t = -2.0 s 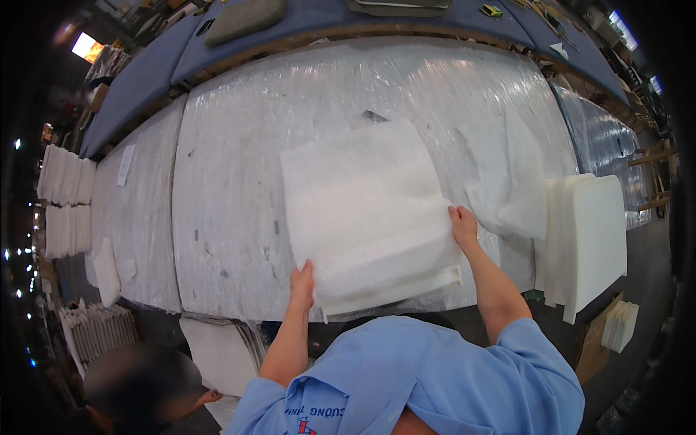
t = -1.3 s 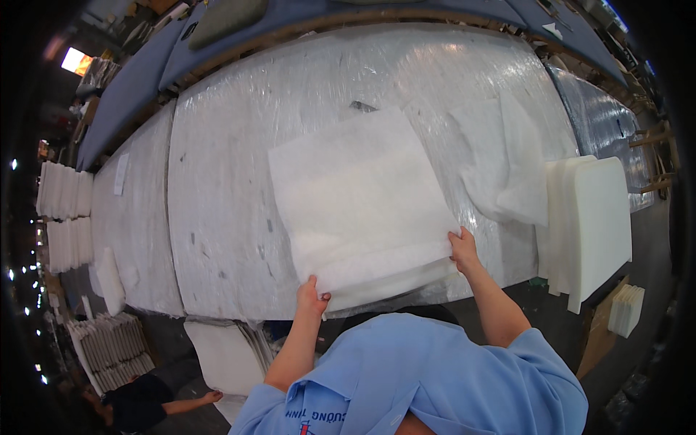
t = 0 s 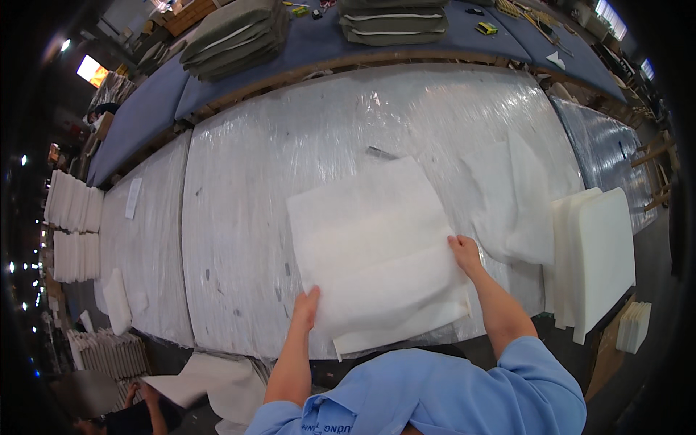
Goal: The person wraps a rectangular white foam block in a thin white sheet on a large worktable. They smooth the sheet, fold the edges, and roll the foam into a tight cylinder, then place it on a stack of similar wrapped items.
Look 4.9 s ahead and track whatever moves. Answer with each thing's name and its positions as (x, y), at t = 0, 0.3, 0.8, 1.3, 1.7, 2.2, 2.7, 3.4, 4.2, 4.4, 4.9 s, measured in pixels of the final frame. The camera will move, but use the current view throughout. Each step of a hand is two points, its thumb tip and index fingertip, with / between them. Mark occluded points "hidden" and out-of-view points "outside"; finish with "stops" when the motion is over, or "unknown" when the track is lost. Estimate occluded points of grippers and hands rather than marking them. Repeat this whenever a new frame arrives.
thin white batting sheet: (375, 249) (375, 248) (377, 244) (366, 242) (369, 241) (369, 242) (369, 239) (361, 229) (367, 235) (364, 231) (368, 219)
left hand: (315, 283)/(318, 285) (311, 263)/(311, 266) (318, 233)/(315, 241) (293, 245)/(294, 247) (297, 230)/(297, 237) (296, 201)/(299, 209) (283, 212)/(285, 218) (291, 227)/(298, 228) (310, 282)/(311, 281) (307, 274)/(307, 271) (294, 240)/(306, 238)
right hand: (449, 236)/(454, 246) (439, 214)/(446, 219) (424, 193)/(432, 199) (431, 192)/(440, 203) (426, 183)/(438, 193) (410, 163)/(409, 168) (432, 163)/(434, 175) (432, 178)/(433, 190) (455, 231)/(458, 238) (455, 220)/(458, 226) (446, 191)/(443, 199)

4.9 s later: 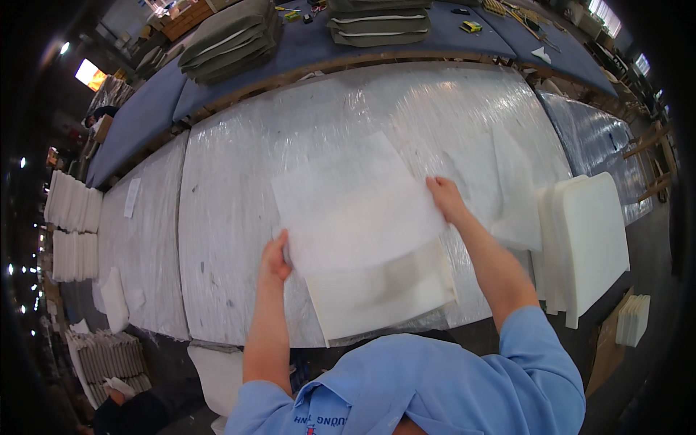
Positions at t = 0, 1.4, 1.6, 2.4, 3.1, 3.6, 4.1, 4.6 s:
thin white batting sheet: (353, 207) (365, 247) (364, 247) (365, 248) (366, 250) (366, 250) (368, 247) (362, 242)
left hand: (283, 226)/(295, 226) (309, 298)/(317, 306) (311, 299)/(315, 308) (300, 281)/(307, 286) (295, 258)/(300, 268) (277, 239)/(288, 249) (280, 217)/(281, 228) (274, 219)/(280, 228)
right hand: (427, 178)/(426, 186) (447, 255)/(450, 258) (447, 256)/(450, 261) (444, 236)/(448, 240) (432, 220)/(439, 221) (432, 188)/(433, 200) (427, 170)/(431, 180) (432, 183)/(433, 194)

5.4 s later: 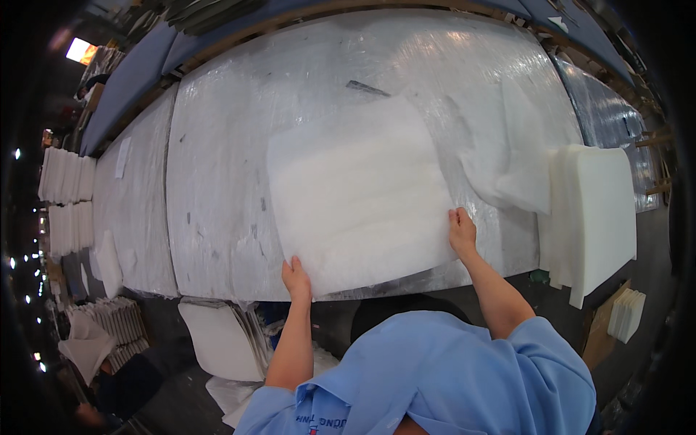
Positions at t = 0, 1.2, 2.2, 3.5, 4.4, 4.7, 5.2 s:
left hand: (290, 254)/(291, 254) (295, 251)/(303, 254) (292, 215)/(292, 217) (285, 182)/(293, 188) (269, 181)/(275, 184) (277, 184)/(280, 188) (284, 144)/(287, 157)
right hand: (450, 210)/(453, 216) (454, 211)/(456, 217) (441, 184)/(450, 190) (433, 133)/(439, 142) (441, 125)/(445, 136) (435, 125)/(440, 137) (405, 101)/(418, 113)

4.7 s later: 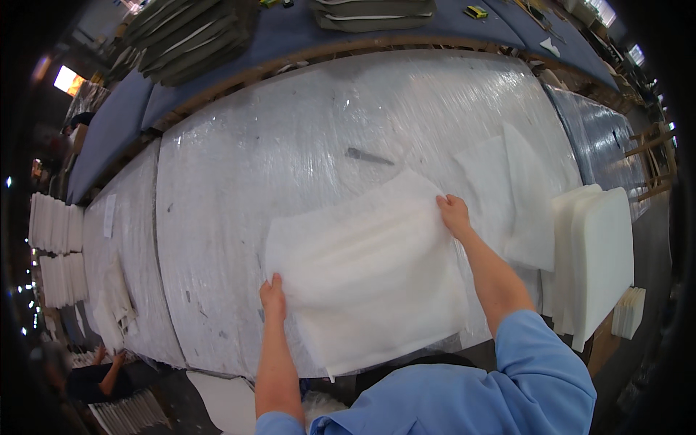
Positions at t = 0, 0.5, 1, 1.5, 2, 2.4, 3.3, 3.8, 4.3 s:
thin white batting sheet: (364, 268) (363, 267) (360, 262) (360, 264) (361, 260) (360, 264) (362, 258) (360, 251) (353, 257)
left hand: (276, 272)/(278, 273) (276, 226)/(280, 237) (252, 226)/(257, 230) (252, 229)/(257, 231) (277, 197)/(273, 207) (254, 214)/(256, 222) (276, 225)/(280, 226) (264, 251)/(261, 251) (314, 334)/(306, 330)
right hand: (434, 194)/(438, 204) (401, 170)/(414, 179) (431, 163)/(432, 178) (429, 169)/(431, 181) (395, 147)/(406, 151) (424, 151)/(429, 163) (413, 167)/(415, 174) (440, 178)/(440, 177) (446, 288)/(452, 281)

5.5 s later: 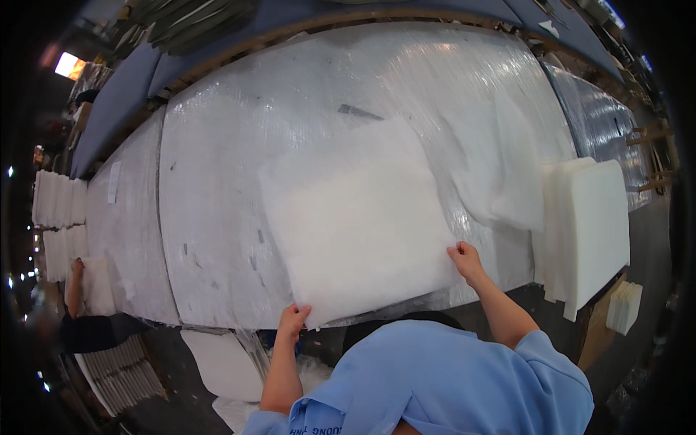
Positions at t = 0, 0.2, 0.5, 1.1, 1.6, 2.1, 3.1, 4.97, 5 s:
thin white batting sheet: (357, 217) (356, 219) (355, 221) (342, 199) (311, 193) (276, 37) (358, 225) stops
left hand: (310, 302)/(311, 302) (289, 276)/(288, 279) (264, 201)/(263, 206) (249, 206)/(252, 197) (186, 164)/(189, 159) (131, 56)/(130, 65) (295, 295)/(298, 285) (288, 266)/(292, 269) (288, 266)/(291, 267)
right hand: (447, 244)/(450, 249) (444, 208)/(443, 213) (411, 139)/(417, 146) (420, 129)/(417, 129) (400, 58)/(396, 59) outside (448, 242)/(448, 238) (440, 225)/(443, 228) (440, 224)/(443, 227)

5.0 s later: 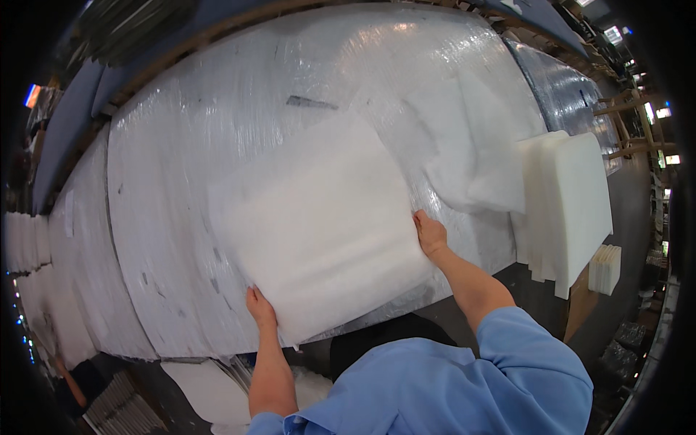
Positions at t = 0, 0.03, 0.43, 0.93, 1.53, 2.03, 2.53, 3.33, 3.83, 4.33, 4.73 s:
left hand: (253, 282)/(258, 283) (252, 282)/(256, 282) (254, 300)/(257, 299) (269, 303)/(267, 297) (270, 300)/(270, 295) (267, 307)/(266, 306) (264, 294)/(277, 288) (261, 297)/(273, 300) (237, 279)/(244, 278) (238, 267)/(242, 270) (242, 265)/(242, 269)
right hand: (412, 216)/(416, 218) (413, 215)/(416, 217) (423, 224)/(421, 235) (418, 236)/(420, 236) (422, 239)/(424, 239) (422, 239)/(421, 240) (412, 232)/(411, 243) (414, 238)/(410, 251) (411, 201)/(414, 198) (412, 191)/(411, 199) (404, 195)/(409, 201)

